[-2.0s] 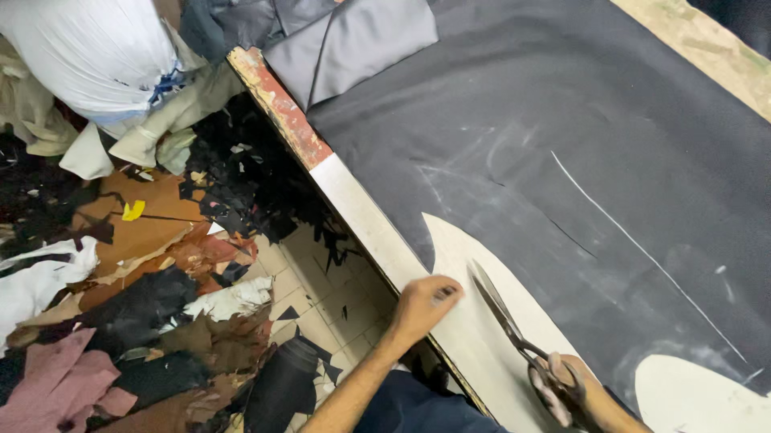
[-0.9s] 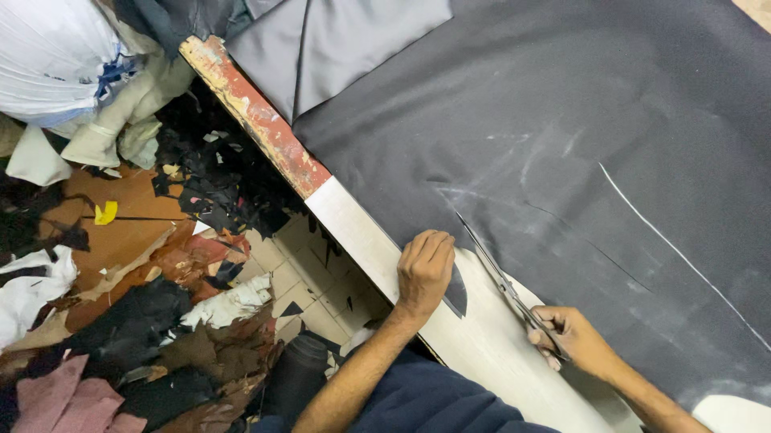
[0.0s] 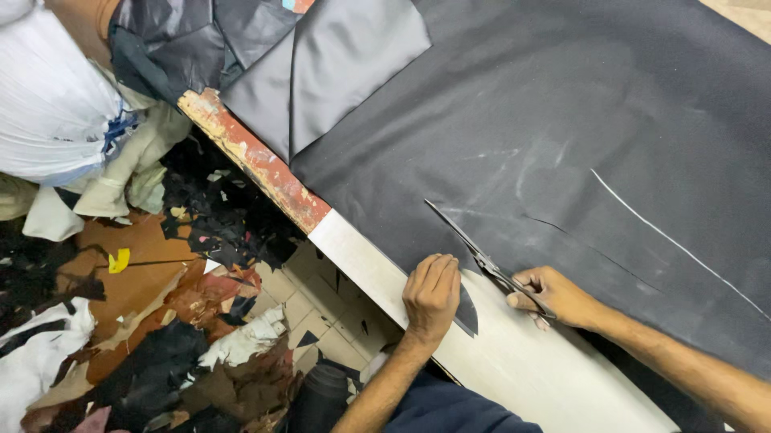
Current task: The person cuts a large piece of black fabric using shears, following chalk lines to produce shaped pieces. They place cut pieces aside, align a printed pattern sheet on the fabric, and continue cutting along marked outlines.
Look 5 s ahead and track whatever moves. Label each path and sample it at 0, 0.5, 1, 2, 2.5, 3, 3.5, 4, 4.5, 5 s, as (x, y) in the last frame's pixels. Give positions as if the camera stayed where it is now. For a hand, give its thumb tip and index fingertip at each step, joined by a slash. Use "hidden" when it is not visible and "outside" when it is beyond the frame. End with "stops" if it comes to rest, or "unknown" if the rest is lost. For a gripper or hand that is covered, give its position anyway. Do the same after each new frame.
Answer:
large metal shears: (492, 267) (551, 388) outside outside outside outside outside outside outside outside
long black fabric panel with forked end: hidden (612, 311) (612, 311) (635, 321) (705, 377) (605, 314) (655, 267) (630, 271) (630, 262) (628, 261)
left hand: (454, 263)/(453, 258) (417, 235)/(403, 206) (500, 228)/(494, 197) (570, 252)/(572, 235) (696, 367)/(703, 339) (586, 408)/(602, 366) (566, 369)/(562, 344) (544, 385)/(556, 329) (531, 383)/(553, 352) (540, 368)/(556, 366)
right hand: (505, 301)/(527, 308) (541, 425)/(556, 405) outside outside outside/(631, 419) outside outside outside outside outside

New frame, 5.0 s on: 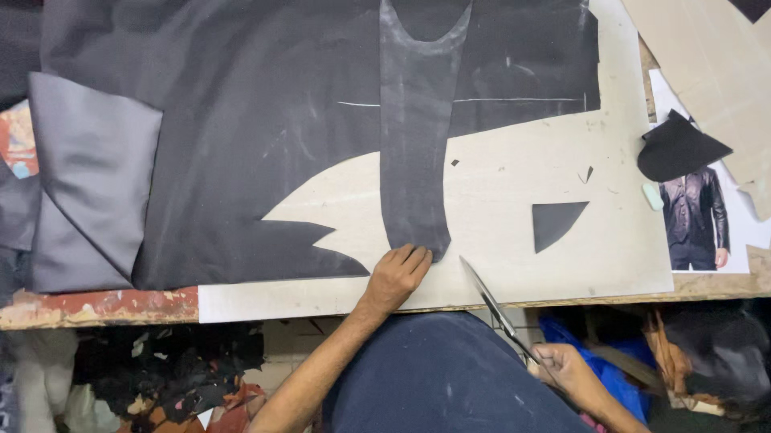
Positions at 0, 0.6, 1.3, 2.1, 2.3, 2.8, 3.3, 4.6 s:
large metal shears: (504, 321) (449, 272) (455, 280) (453, 290) (448, 261) (444, 245) (444, 256) (442, 241)
left hand: (422, 261)/(427, 250) (424, 265)/(428, 258) (425, 262)/(426, 257) (414, 257)/(415, 246) (415, 259)/(414, 249) (418, 265)/(419, 256) (414, 266)/(416, 259) (418, 260)/(430, 230)
right hand: (524, 366)/(521, 369) (463, 332)/(469, 340) (466, 339)/(476, 354) (452, 349)/(464, 363) (447, 316)/(458, 334) (439, 298)/(445, 303) (438, 310)/(439, 315) (441, 298)/(443, 316)

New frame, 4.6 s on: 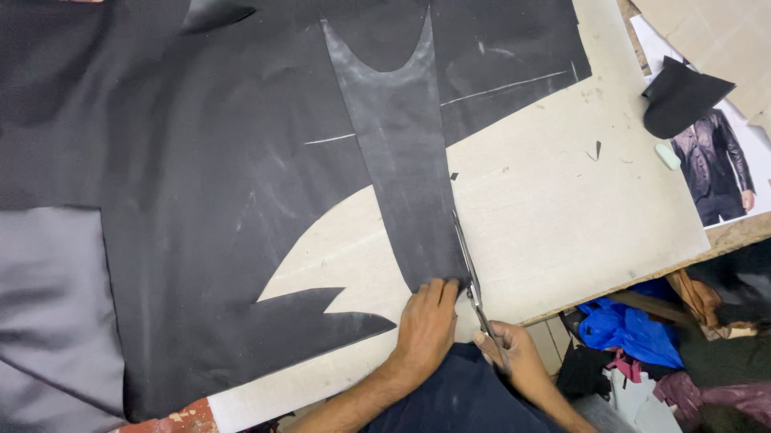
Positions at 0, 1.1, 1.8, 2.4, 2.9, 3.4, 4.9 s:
large metal shears: (473, 290) (470, 285) (470, 270) (466, 245) (459, 214) (459, 212) (459, 204)
long black fabric panel with forked end: (407, 168) (409, 194) (413, 195) (415, 198) (418, 203) (419, 202) (420, 211)
left hand: (450, 314)/(454, 279) (453, 328)/(459, 308) (447, 330)/(454, 314) (449, 338)/(458, 325) (450, 342)/(455, 333) (448, 340)/(454, 332) (445, 356)/(452, 352)
right hand: (475, 336)/(480, 352) (469, 324)/(469, 338) (467, 308)/(466, 322) (462, 281)/(460, 286) (456, 253)/(452, 260) (455, 252)/(448, 261) (453, 238)/(454, 260)

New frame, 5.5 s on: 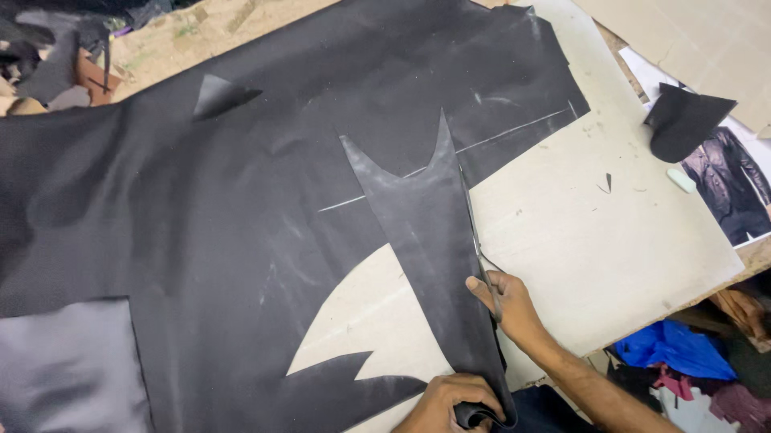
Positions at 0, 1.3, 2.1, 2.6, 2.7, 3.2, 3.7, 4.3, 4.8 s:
large metal shears: (478, 247) (476, 230) (566, 205) (601, 204) stops
long black fabric panel with forked end: (440, 267) (442, 276) (452, 280) (470, 310) (453, 332) (687, 406) (604, 190) (499, 127) (500, 137)
thin black fabric strip: (493, 265) (493, 265) (493, 265) (518, 286) (528, 308) hidden hidden hidden hidden
left hand: (489, 425)/(497, 418) outside outside/(497, 416) outside outside/(476, 422) outside outside (409, 166)/(420, 169) (405, 173)/(398, 144)
right hand: (468, 279)/(476, 303) (467, 248)/(479, 277) (540, 240)/(567, 251) (511, 290)/(515, 280) (539, 310)/(537, 303) (720, 325)/(711, 281) (739, 241)/(723, 224) (628, 94)/(621, 81) outside

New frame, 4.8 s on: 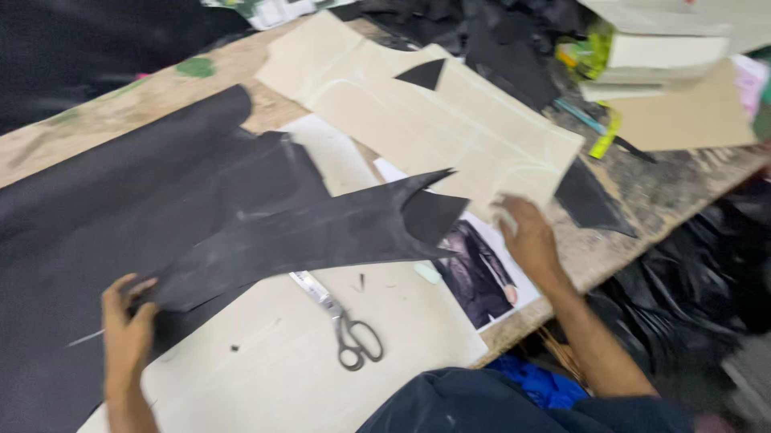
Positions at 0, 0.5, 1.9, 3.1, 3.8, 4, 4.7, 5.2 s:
long black fabric panel with forked end: (307, 237) (319, 236) (201, 394) (206, 387) stops
narrow black fabric panel: (589, 200) (585, 194) (473, 256) outside outside outside outside outside
left hand: (149, 305)/(139, 279) (188, 279)/(168, 276) outside outside outside outside outside outside
right hand: (507, 223)/(503, 209) (597, 206)/(645, 192) (468, 247)/(460, 234) (311, 364)/(299, 337) (311, 350)/(292, 328) (312, 353)/(298, 334) (335, 322)/(334, 321) outside/(280, 389)

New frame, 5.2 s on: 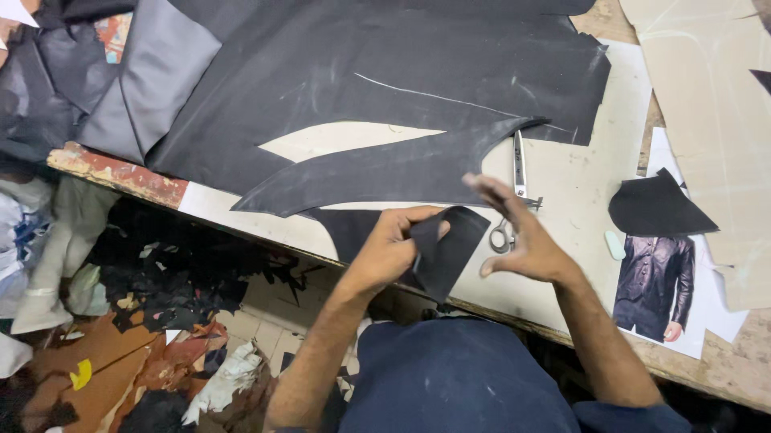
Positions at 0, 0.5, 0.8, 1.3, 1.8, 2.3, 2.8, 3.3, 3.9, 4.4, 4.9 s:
large metal shears: (520, 186) (520, 186) (520, 186) (520, 186) (520, 186) (520, 186) (510, 170) (555, 204) (540, 210) stops
narrow black fabric panel: (440, 247) (400, 244) (416, 227) (420, 222) (396, 213) (392, 208) (390, 205) (384, 201) (399, 199) (391, 199) (389, 199)
left hand: (441, 230)/(454, 217) (311, 201)/(329, 195) (305, 216)/(306, 203) (307, 195)/(298, 190) (271, 206)/(266, 202) (282, 205)/(276, 198) (290, 196)/(287, 190) (289, 191)/(286, 186) (289, 209)/(289, 203) (281, 186)/(280, 181) (283, 185)/(279, 180)
right hand: (478, 271)/(477, 184) (485, 259)/(480, 246) (487, 230)/(492, 204) (523, 236)/(542, 218) (500, 217)/(539, 192) (499, 213)/(533, 197) (489, 215)/(518, 206) (519, 228)/(542, 226) (478, 217)/(490, 214) (481, 220)/(481, 214) (476, 218)/(478, 211)

